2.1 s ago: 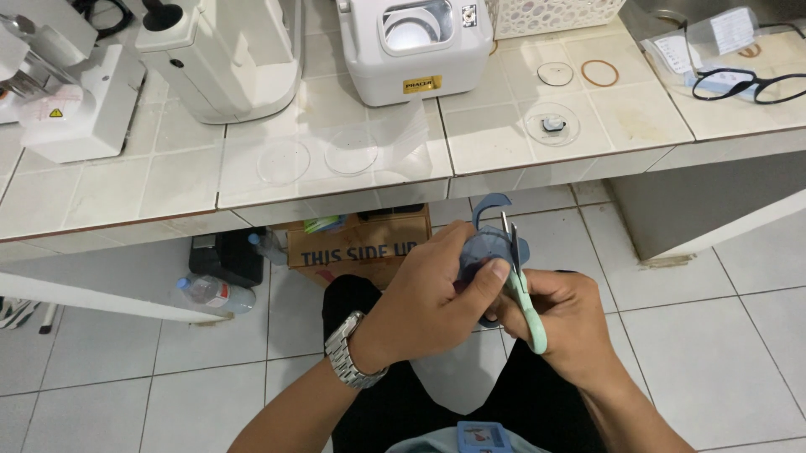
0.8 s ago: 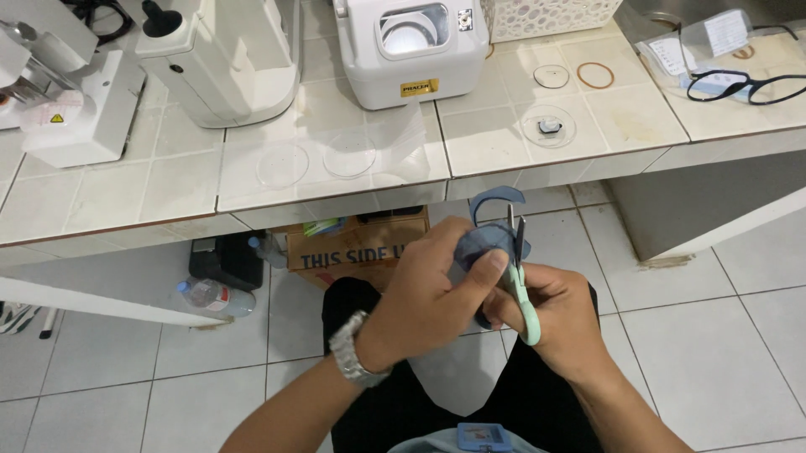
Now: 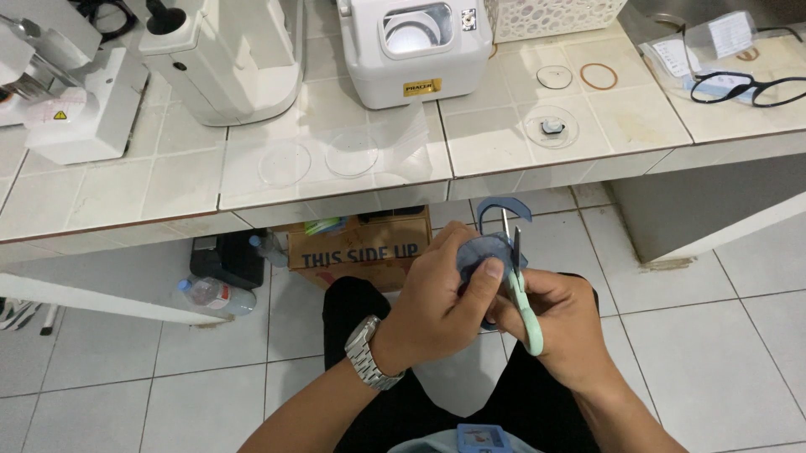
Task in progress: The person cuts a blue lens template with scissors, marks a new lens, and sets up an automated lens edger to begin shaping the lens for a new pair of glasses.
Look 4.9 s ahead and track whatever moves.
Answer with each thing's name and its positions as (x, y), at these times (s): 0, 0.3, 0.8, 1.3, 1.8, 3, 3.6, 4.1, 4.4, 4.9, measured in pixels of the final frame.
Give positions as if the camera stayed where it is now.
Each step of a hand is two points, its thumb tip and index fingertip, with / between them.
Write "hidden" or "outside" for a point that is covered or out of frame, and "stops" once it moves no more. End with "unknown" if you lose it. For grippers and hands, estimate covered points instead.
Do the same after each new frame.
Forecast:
curled blue plastic strip: (502, 203) (500, 202) (496, 201) (510, 203) (511, 204) (511, 203) (516, 208) (519, 209) (520, 210) (516, 200)
left hand: (492, 263)/(487, 265) (489, 263)/(480, 271) (493, 259)/(473, 275) (499, 269)/(467, 284) (497, 269)/(471, 280) (493, 261)/(477, 273) (502, 269)/(472, 281) (504, 268)/(470, 282) (501, 270)/(469, 281) (494, 253)/(471, 272)

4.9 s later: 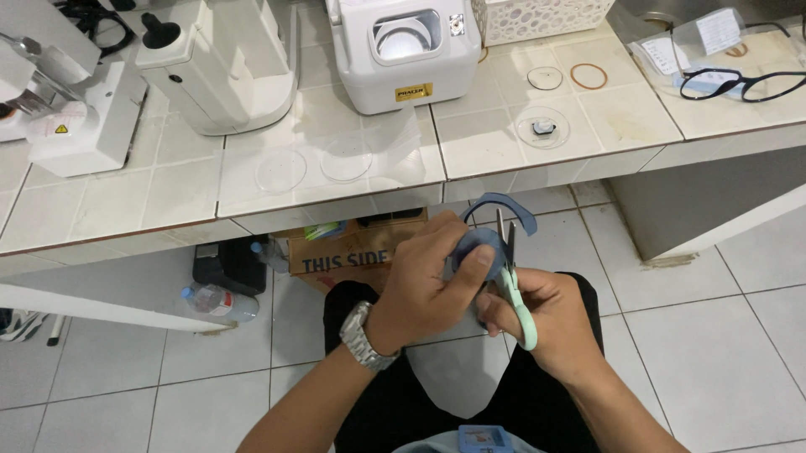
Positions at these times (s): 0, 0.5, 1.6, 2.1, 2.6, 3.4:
mint green scissors: (510, 279) (514, 282) (513, 283) (517, 281) (561, 297) (617, 329)
blue lens template: (479, 253) (487, 258) (485, 262) (486, 262) (480, 256) (634, 66)
left hand: (484, 254)/(463, 273) (489, 256)/(467, 271) (487, 263)/(462, 274) (490, 263)/(462, 274) (485, 255)/(463, 269) (640, 51)/(603, 77)
right hand: (482, 302)/(488, 322) (487, 300)/(491, 314) (486, 301)/(497, 321) (495, 306)/(511, 331) (531, 316)/(541, 348) (592, 329)/(620, 352)

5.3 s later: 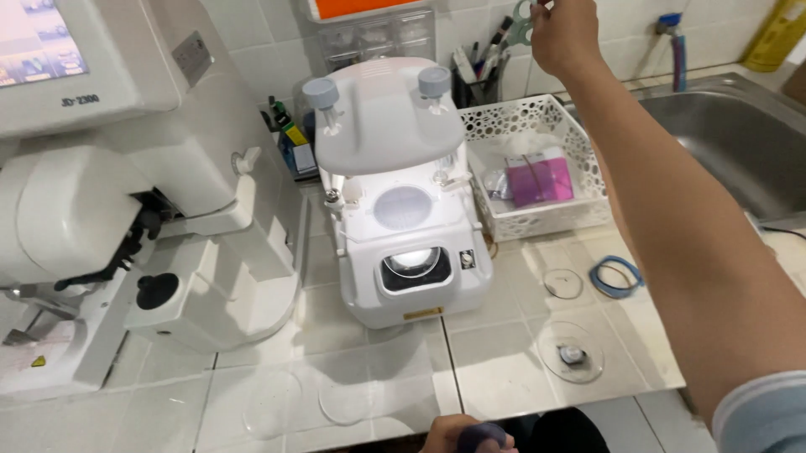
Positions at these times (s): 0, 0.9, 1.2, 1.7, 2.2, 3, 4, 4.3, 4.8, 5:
mint green scissors: (523, 25) (521, 72) (550, 85) stops
blue lens template: (482, 438) (495, 349) (655, 367) (713, 390) (680, 355) (642, 340) (707, 395) (705, 402) (704, 408) (707, 414)
small clear lens: (563, 283) (563, 283) (563, 283) (563, 283) (560, 290) (669, 351) (705, 395) (705, 402) (704, 408) (707, 415)
left hand: (493, 445)/(484, 424) (480, 353)/(486, 337) (635, 364)/(634, 347) (573, 301)/(555, 258) (576, 305)/(542, 277) (673, 373)/(699, 326) (740, 444)/(736, 365) (709, 418)/(720, 374) (711, 432)/(717, 386) (712, 437)/(721, 397)
right hand: (538, 3)/(537, 4) (507, 94)/(483, 82) (647, 371)/(614, 335) (724, 405)/(720, 361) (694, 371)/(698, 337) (672, 352)/(667, 328) (742, 397)/(655, 341) (743, 404)/(680, 364) (753, 418)/(676, 363) (751, 427)/(673, 362)

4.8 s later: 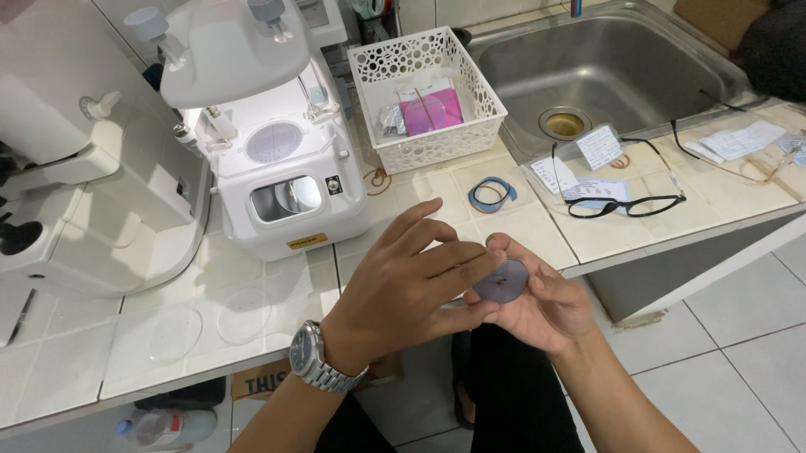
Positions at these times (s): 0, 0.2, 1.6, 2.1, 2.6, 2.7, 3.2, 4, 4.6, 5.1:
blue lens template: (500, 281) (501, 285) (494, 292) (483, 294) (479, 302) (479, 303) (481, 304) (449, 283) (438, 276) (422, 245)
small clear lens: (499, 281) (500, 285) (492, 292) (481, 294) (476, 303) (476, 304) (478, 304) (447, 284) (435, 277) (418, 245)
left hand: (501, 298)/(498, 258) (500, 302)/(499, 266) (490, 294)/(492, 267) (488, 307)/(481, 270) (472, 304)/(482, 278) (470, 306)/(481, 280) (481, 315)/(482, 269) (455, 294)/(442, 262) (439, 288)/(428, 258) (427, 259)/(414, 228)
right hand: (534, 283)/(495, 251) (532, 290)/(492, 251) (523, 293)/(472, 247) (512, 291)/(461, 252) (510, 299)/(452, 264) (511, 301)/(454, 258) (513, 303)/(457, 249) (487, 283)/(465, 264) (468, 282)/(460, 281) (451, 144)/(442, 140)

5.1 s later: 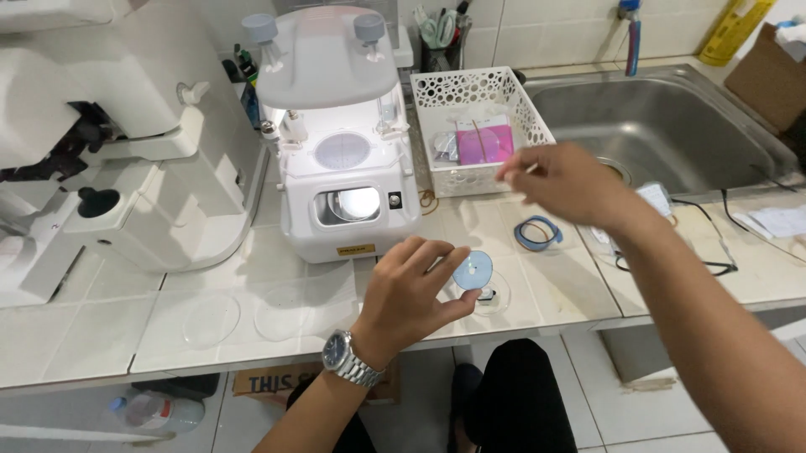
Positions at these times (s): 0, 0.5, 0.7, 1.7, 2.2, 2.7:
mint green scissors: (437, 34) (437, 34) (431, 21) (489, 135) (561, 278) (532, 279)
blue lens template: (472, 269) (454, 259) (455, 254) (436, 276) (491, 302) (493, 318)
small clear lens: (472, 269) (454, 259) (455, 254) (436, 276) (490, 302) (492, 318)
left hand: (474, 284)/(467, 252) (462, 275)/(445, 247) (460, 271)/(443, 243) (446, 290)/(427, 260) (496, 318)/(478, 280) (500, 342)/(491, 294)
right hand: (515, 177)/(504, 171) (476, 28)/(449, 25) (460, 42)/(445, 34) unknown

